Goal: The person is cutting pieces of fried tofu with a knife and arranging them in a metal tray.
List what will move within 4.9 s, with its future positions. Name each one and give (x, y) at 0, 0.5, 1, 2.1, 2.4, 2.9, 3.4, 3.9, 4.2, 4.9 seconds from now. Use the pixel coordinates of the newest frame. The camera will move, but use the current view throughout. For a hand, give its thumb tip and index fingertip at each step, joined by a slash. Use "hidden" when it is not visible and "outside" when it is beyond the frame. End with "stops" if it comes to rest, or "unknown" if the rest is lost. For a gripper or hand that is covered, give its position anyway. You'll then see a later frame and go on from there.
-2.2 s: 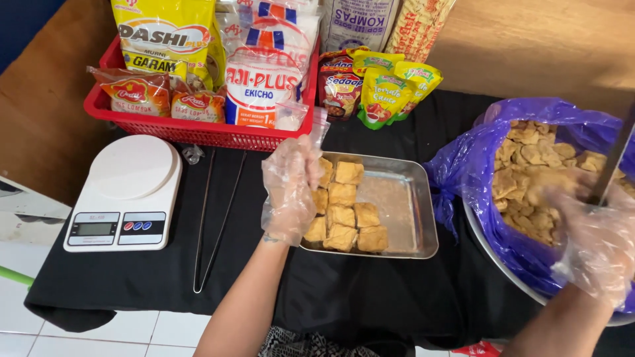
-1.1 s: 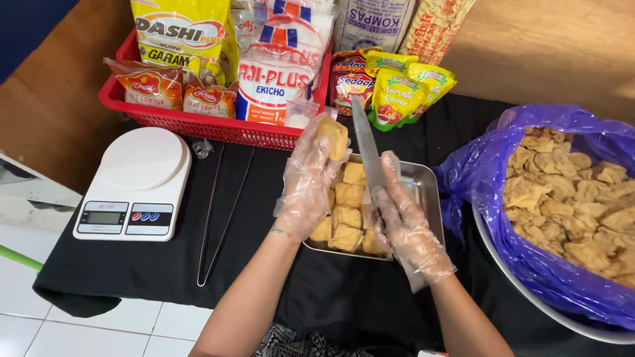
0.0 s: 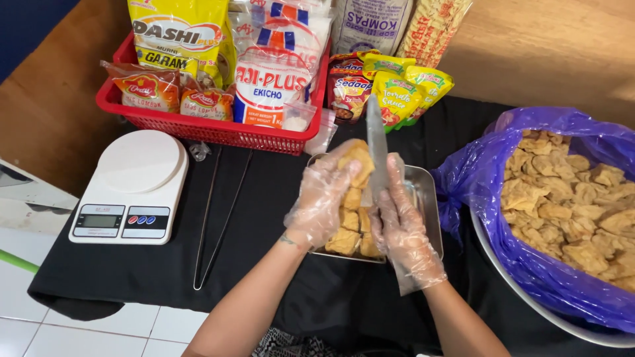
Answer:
kitchen knife with black handle: (379, 174) (365, 174) (369, 175) (370, 178) (371, 178) (381, 170) (397, 168) (406, 171) (406, 170) (432, 169)
fried tofu piece: (356, 162) (350, 162) (356, 163) (365, 164) (363, 166) (376, 172) (376, 168) (381, 166) (372, 168) (384, 168)
left hand: (365, 158)/(359, 139) (356, 157)/(349, 134) (369, 160)/(362, 134) (365, 159)/(356, 135) (366, 162)/(360, 146) (378, 175)/(371, 163) (378, 171)/(377, 157) (372, 192)/(377, 159) (377, 179)/(382, 174) (378, 168)/(381, 165)
right hand: (386, 199)/(397, 165) (371, 202)/(378, 166) (372, 202)/(384, 163) (373, 205)/(388, 168) (374, 206)/(387, 166) (382, 199)/(398, 162) (387, 191)/(389, 171) (384, 192)/(390, 188) (382, 185)/(386, 190) (410, 181)/(414, 190)

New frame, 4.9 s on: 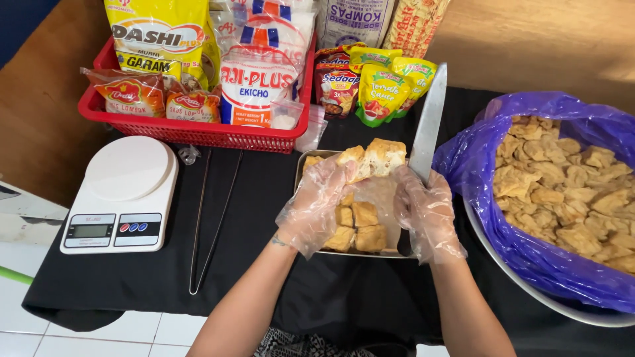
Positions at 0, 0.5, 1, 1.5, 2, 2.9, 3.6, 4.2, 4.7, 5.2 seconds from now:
kitchen knife with black handle: (422, 159) (426, 158) (391, 171) (402, 171) (402, 165) (377, 163) (360, 178) (526, 168) (622, 181) hidden
fried tofu piece: (373, 160) (373, 158) (362, 161) (374, 170) (375, 177) (369, 188) (367, 195) stops
left hand: (367, 160)/(370, 157) (358, 163)/(365, 160) (368, 167)/(367, 156) (357, 166)/(367, 157) (356, 177)/(352, 146) (338, 154)/(334, 151) (386, 230)/(369, 206) (373, 220)/(369, 197) (293, 149)/(284, 162) (273, 149)/(282, 159)
right hand: (401, 171)/(404, 181) (396, 166)/(399, 171) (366, 181)/(371, 168) (354, 193)/(376, 175) (373, 172)/(384, 178) (361, 192)/(372, 172) (370, 196)/(362, 183) (490, 187)/(499, 168) (603, 226)/(589, 190) (592, 209)/(601, 195)

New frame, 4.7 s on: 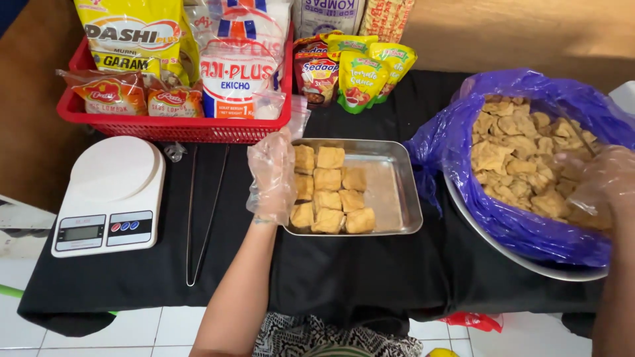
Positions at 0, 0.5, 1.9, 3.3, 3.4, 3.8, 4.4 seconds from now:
kitchen knife with black handle: (589, 148) hidden (389, 135) (385, 167) (381, 166) (349, 194) (349, 186)
fried tofu piece: hidden hidden (343, 145) (362, 172) (359, 172) (344, 159) (342, 160)
left hand: (279, 137)/(271, 151) (259, 140)/(269, 149) (336, 140)/(329, 119) (362, 170)/(375, 152) (360, 168)/(373, 150) (341, 150)/(352, 131) (330, 154)/(340, 123)
right hand: (574, 191)/(561, 159) (565, 176)/(572, 163) (344, 148)/(354, 128) (368, 201)/(405, 156) (370, 198)/(402, 153) (350, 221)/(364, 182) (349, 211)/(374, 172)

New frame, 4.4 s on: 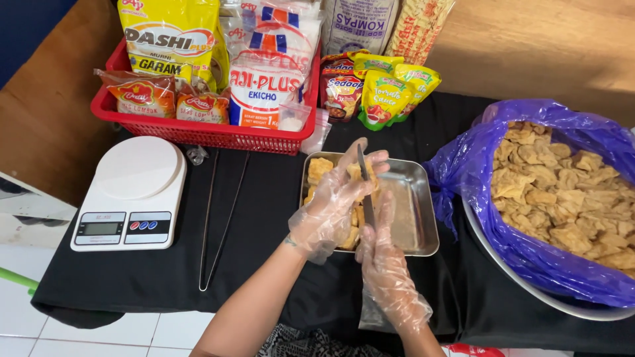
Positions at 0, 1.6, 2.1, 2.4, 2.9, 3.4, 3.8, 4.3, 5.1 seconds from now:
kitchen knife with black handle: (368, 206) (380, 191) (374, 187) (355, 187) (354, 204) (372, 223) (389, 203) (364, 205) (384, 226)
fried tofu piece: (362, 179) (348, 177) (359, 170) (352, 174) (348, 173) (340, 166) (359, 182) (346, 177) (340, 165)
left hand: (350, 172)/(362, 143) (336, 175)/(363, 136) (352, 182)/(356, 142) (346, 166)/(348, 137) (330, 152)/(338, 139) (323, 148)/(332, 136) (347, 160)/(358, 143) (334, 155)/(343, 141) (317, 146)/(330, 135)
right hand: (367, 231)/(393, 193) (375, 207)/(384, 186) (390, 217)/(377, 191) (364, 218)/(370, 178) (376, 235)/(365, 210) (376, 255)/(379, 210) (391, 214)/(399, 178) (369, 212)/(380, 175) (389, 239)/(381, 211)

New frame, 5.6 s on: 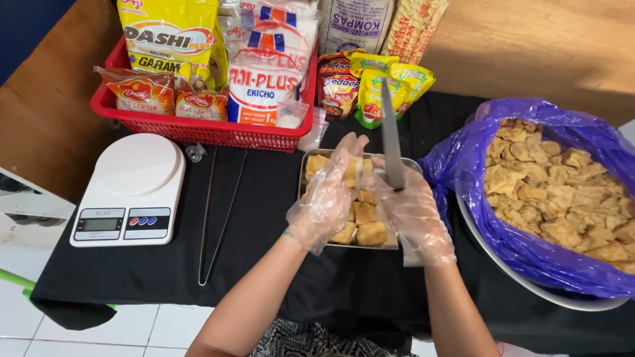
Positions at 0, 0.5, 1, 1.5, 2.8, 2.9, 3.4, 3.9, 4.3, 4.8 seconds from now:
kitchen knife with black handle: (393, 161) (398, 145) (370, 149) (367, 145) (564, 182) (545, 183) (634, 136) (428, 146) (402, 141) (382, 146)
fried tofu piece: (357, 172) (375, 163) (371, 169) (369, 168) (374, 168) stops
fried tofu piece: hidden hidden hidden hidden hidden hidden (599, 156) (401, 171) (368, 156) (351, 154)
left hand: (341, 152)/(347, 136) (309, 140)/(329, 124) (289, 136)/(314, 126) (288, 135)/(313, 128) (310, 138)/(308, 162) (310, 138)/(308, 163) (312, 138)/(311, 159) (373, 177)/(368, 141) (357, 161)/(357, 143) (357, 153)/(353, 126)
right hand: (360, 176)/(372, 157) (383, 170)/(381, 152) (375, 164)/(368, 157) (375, 166)/(375, 153) (548, 205)/(553, 183) (537, 210)/(538, 181) (572, 157)/(580, 164) (392, 183)/(408, 159) (368, 158)/(376, 152) (378, 156)/(386, 131)

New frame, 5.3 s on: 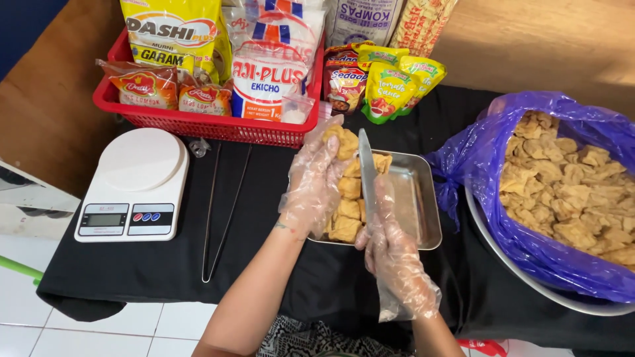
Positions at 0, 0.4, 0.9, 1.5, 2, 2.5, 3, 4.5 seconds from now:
kitchen knife with black handle: (369, 196) (372, 197) (376, 198) (368, 182) (368, 189) (377, 174) (380, 172) (425, 170)
fried tofu piece: (340, 143) (348, 148) (356, 157) (357, 159) (362, 160) (372, 168) (369, 170) (381, 180)
left hand: (335, 138)/(337, 120) (346, 141)/(351, 124) (358, 151)/(364, 133) (369, 152)/(367, 136) (357, 152)/(360, 129) (378, 169)/(377, 134) (375, 167)/(364, 133) (384, 192)/(391, 165)
right hand: (376, 228)/(385, 185) (375, 227)/(384, 188) (376, 221)/(389, 184) (369, 191)/(384, 154) (365, 209)/(372, 183) (377, 190)/(383, 163) (374, 186)/(380, 159) (387, 180)/(402, 156)

